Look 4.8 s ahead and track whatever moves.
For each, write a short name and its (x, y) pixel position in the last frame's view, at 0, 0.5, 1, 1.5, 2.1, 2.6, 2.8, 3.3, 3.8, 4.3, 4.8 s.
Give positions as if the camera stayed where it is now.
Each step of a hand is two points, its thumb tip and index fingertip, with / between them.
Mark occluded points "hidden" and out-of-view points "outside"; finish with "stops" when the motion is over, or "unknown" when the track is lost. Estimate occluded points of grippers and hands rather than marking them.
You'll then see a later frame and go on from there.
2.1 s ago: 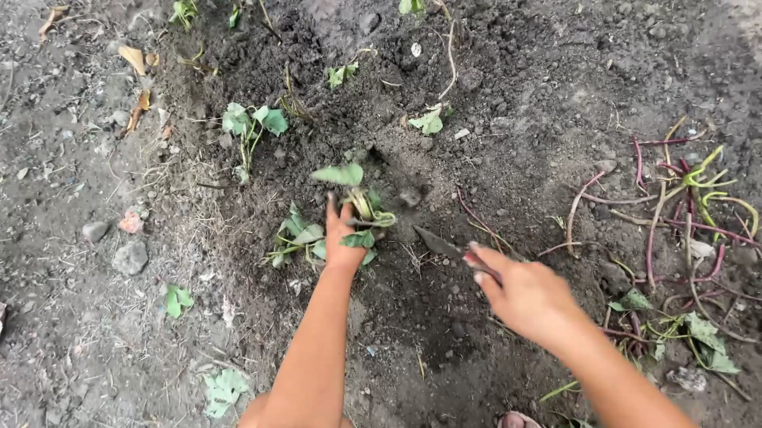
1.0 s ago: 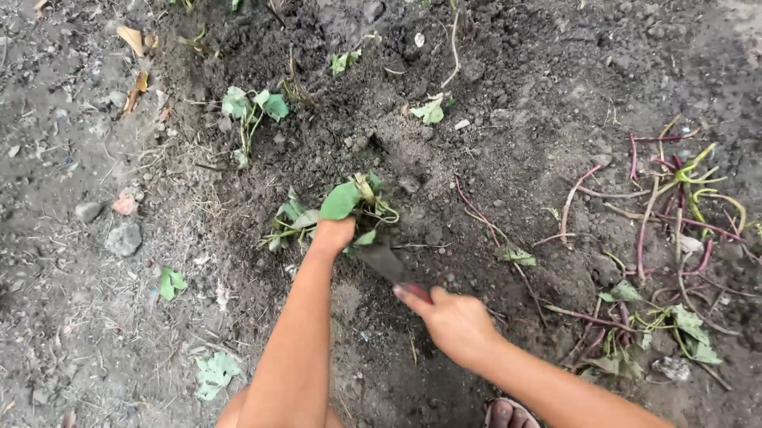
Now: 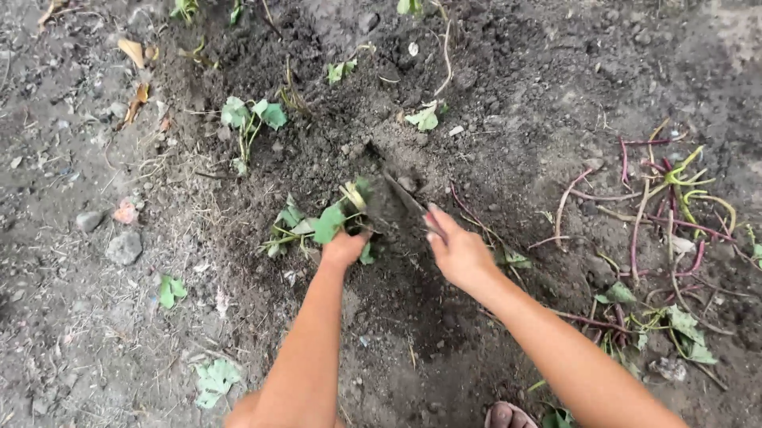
red-handled knife: (411, 200) (398, 176) (422, 217) (439, 260) (472, 248) (417, 273) (416, 260) (401, 263) (489, 226) (444, 289) (444, 289)
green vine cutting with broad leaves: (330, 222) (332, 226) (333, 220) (351, 256) (381, 318) (341, 378) (365, 380) (379, 333) (399, 265) (401, 243) (424, 191)
left hand: (378, 236)/(359, 232) (376, 239)/(361, 237) (356, 245)/(361, 248) (360, 214)/(372, 200) (405, 384)/(409, 374) (357, 359)/(372, 351) (352, 353)/(359, 343) (363, 318)/(372, 296) (380, 267)/(380, 249) (382, 243)/(382, 231) (423, 275)/(423, 258)
right hand: (434, 244)/(432, 211) (410, 198)/(407, 173) (436, 248)/(435, 215) (473, 291)/(448, 269) (510, 289)/(480, 263) (437, 307)/(415, 286) (421, 287)/(413, 260) (419, 298)/(408, 268) (497, 271)/(489, 233) (456, 269)/(476, 218) (470, 249)/(453, 259)

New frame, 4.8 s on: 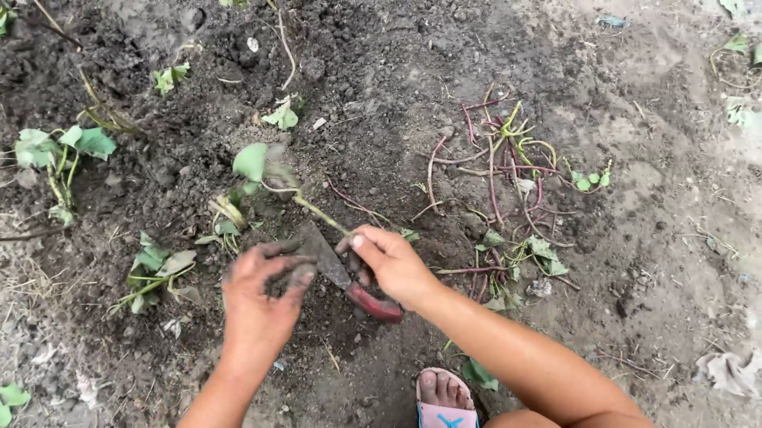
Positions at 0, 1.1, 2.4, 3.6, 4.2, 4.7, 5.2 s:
red-handled knife: (343, 278) (343, 278) (343, 278) (343, 278) (343, 278) (339, 232) (340, 165)
green vine cutting with broad leaves: (292, 194) (275, 227) (245, 221) (257, 218) (225, 220) (3, 230) (74, 213)
thick brown cutting with green shoots: (500, 140) (504, 129) (286, 201) (263, 241) (249, 232) (57, 216) (124, 207)
left hand: (313, 281)/(308, 263) (312, 271)/(315, 258) (303, 265)/(299, 253) (287, 264)/(275, 241) (285, 250)/(275, 250) (104, 217)/(90, 215) (161, 217)/(155, 222)
right hand: (354, 239)/(341, 254) (493, 136)/(529, 105) (327, 259)/(324, 233) (321, 283)/(317, 269) (324, 291)/(320, 252) (369, 260)/(353, 224) (345, 185)/(342, 160)

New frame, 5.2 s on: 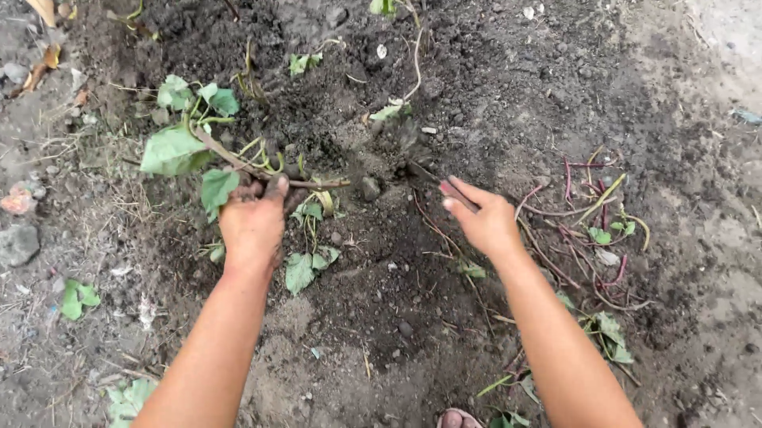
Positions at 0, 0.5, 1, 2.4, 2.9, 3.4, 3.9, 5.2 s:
red-handled knife: (441, 185) (436, 179) (442, 174) (476, 154) (494, 140) (510, 172) (477, 278) (409, 220)
green vine cutting with broad leaves: (220, 164) (239, 156) (251, 164) (361, 141) (359, 155) stops
thick brown cutting with green shoots: (256, 170) (276, 160) (286, 167) (381, 142) (383, 158) (384, 155) stops
left hand: (282, 188)/(271, 190) (296, 181)/(281, 192) (319, 187)/(303, 202) (361, 166)/(350, 141) (364, 176)/(352, 145) (367, 193)/(357, 145) (390, 235)/(368, 188) (388, 288)/(393, 270)
right hand: (441, 205)/(444, 182) (435, 202)/(437, 181) (446, 195)/(448, 177) (462, 191)/(456, 175) (475, 185)/(472, 159) (490, 226)/(490, 192) (480, 314)/(467, 278) (401, 243)/(397, 213)

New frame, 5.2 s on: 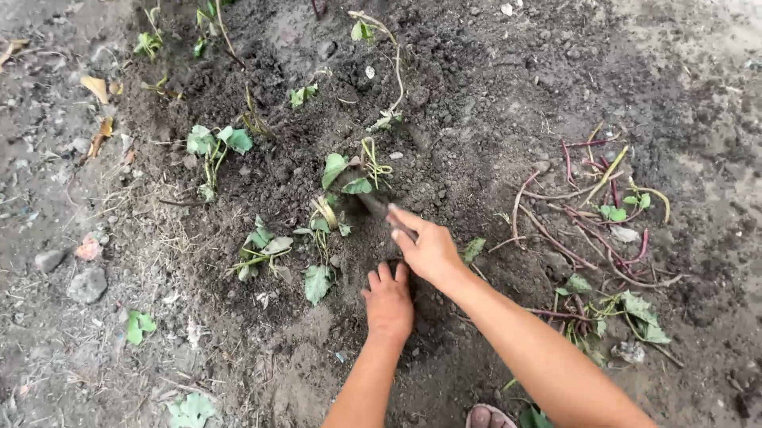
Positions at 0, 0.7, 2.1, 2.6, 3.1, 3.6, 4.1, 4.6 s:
red-handled knife: (383, 214) (469, 220) (621, 247) (557, 201) (561, 100) (583, 98) (611, 97) (512, 101)
left hand: (398, 288)/(401, 271) (395, 266)/(371, 249) (431, 308)/(439, 289) (484, 342)/(504, 317) (494, 346)/(504, 292) (533, 238)/(487, 223) (540, 250)/(483, 223) (536, 242)/(482, 222)
right hand: (393, 240)/(387, 213) (484, 248)/(479, 219) (603, 295)/(653, 264) (564, 237)/(570, 181) (600, 92)/(586, 104) (534, 59)/(539, 69) (640, 97)/(621, 89) (522, 100)/(511, 90)

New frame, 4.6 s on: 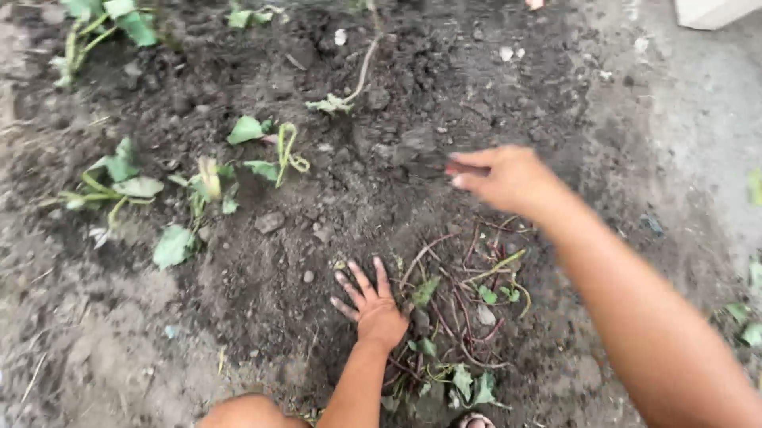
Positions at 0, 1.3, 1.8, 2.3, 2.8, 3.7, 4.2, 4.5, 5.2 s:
red-handled knife: (455, 168) (563, 386) (559, 410) (542, 419) stops
thin green cutting with small leaves: (341, 409) (341, 409) (360, 412) (369, 405) (404, 326) (407, 304) (394, 267) (412, 264) (410, 264)
bare brown vine cutting: (467, 351) (467, 351) (467, 351) (467, 351) (466, 350) (464, 333) (459, 333) (434, 273) (446, 268)
left hand: (410, 304)/(375, 261) (390, 372)/(373, 374) (335, 415)/(331, 403) (346, 421)/(341, 408) (389, 328)/(376, 317) (386, 306)/(379, 308) (382, 290)/(388, 272) (410, 290)/(408, 278) (400, 269)/(400, 261)
right hand: (460, 180)/(457, 161) (503, 278)/(496, 235) (507, 316)/(498, 285) (471, 344)/(468, 334) (448, 332)/(453, 329) (451, 305)/(456, 296) (465, 295)/(464, 298) (480, 234)/(478, 232) (488, 224)/(489, 220)

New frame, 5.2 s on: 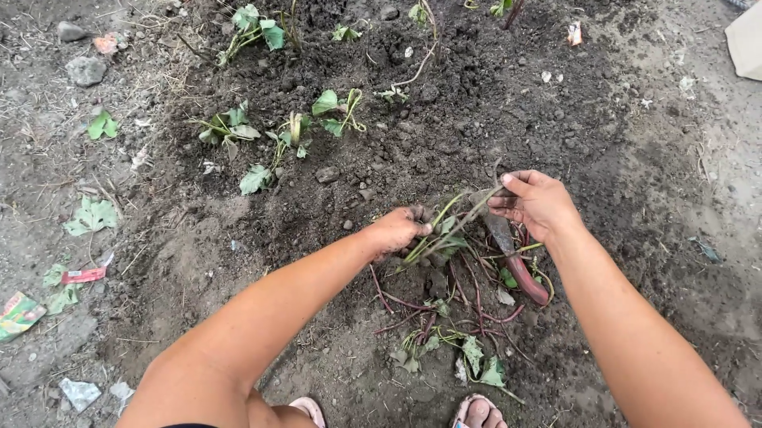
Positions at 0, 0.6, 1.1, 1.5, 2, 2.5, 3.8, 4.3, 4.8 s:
red-handled knife: (511, 254) (511, 254) (511, 254) (511, 254) (503, 231) (504, 104) (482, 109) (494, 124) (553, 79)
thin green cutting with small leaves: (436, 224) (437, 228) (453, 219) (447, 194) (433, 204) (396, 184) (385, 188) (380, 189) (379, 162)
bare brown vine cutting: (466, 219) (464, 215) (467, 209) (459, 187) (453, 193) (397, 158) (378, 161) (362, 166) (358, 143)
left hand: (426, 223)/(428, 221) (429, 226)/(431, 224) (436, 226)/(440, 228) (423, 215)/(429, 214) (417, 227)/(417, 216) (394, 205)/(383, 192) (396, 198)/(384, 198) (390, 197)/(377, 195) (389, 175)/(371, 162)
right hand: (505, 177)/(507, 178) (504, 182)/(509, 181) (503, 184)/(507, 184) (490, 196)/(494, 198) (519, 285)/(527, 258) (499, 177)/(493, 159) (458, 179)/(451, 172) (470, 193)/(464, 188) (506, 163)/(501, 157)

